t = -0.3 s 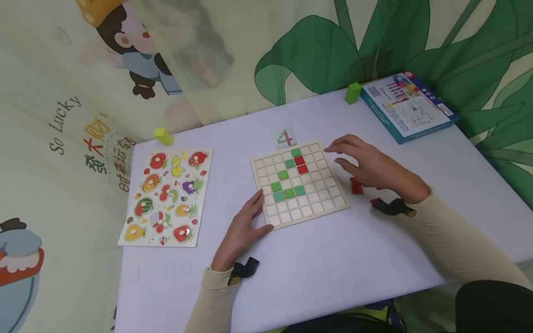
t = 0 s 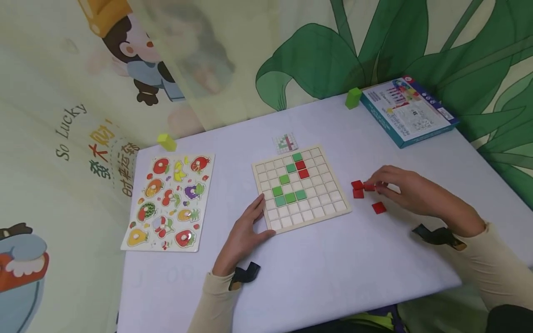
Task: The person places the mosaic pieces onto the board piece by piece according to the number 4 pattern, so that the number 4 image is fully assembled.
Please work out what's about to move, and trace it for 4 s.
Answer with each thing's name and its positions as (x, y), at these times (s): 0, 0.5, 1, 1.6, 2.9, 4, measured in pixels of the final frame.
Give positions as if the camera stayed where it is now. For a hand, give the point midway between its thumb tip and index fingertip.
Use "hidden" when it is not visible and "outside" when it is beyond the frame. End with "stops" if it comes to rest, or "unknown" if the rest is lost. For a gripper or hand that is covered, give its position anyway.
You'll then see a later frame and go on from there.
red square mosaic tile: (378, 207) (378, 207) (379, 209) (372, 204) (318, 179) hidden
right hand: (370, 192) (374, 217) (372, 219) (368, 211) (316, 184) unknown

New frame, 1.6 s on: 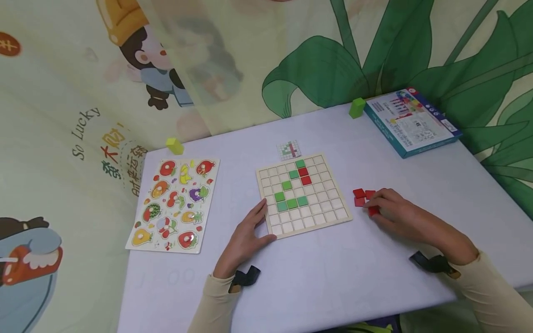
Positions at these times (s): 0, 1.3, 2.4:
red square mosaic tile: (373, 211) (320, 185) hidden
right hand: (369, 218) (317, 189) unknown

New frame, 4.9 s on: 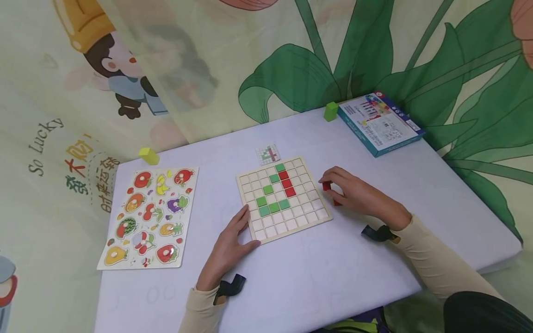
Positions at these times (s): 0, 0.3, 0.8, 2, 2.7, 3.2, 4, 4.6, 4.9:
red square mosaic tile: (326, 186) (316, 186) (299, 193) (293, 201) stops
red square mosaic tile: (337, 203) (337, 203) (337, 203) (337, 203) (337, 203) (339, 200) (335, 196) (308, 203) (297, 208)
right hand: (322, 190) (313, 190) (295, 198) (289, 207) (324, 186) (335, 205) (331, 200) (304, 209) (293, 215)

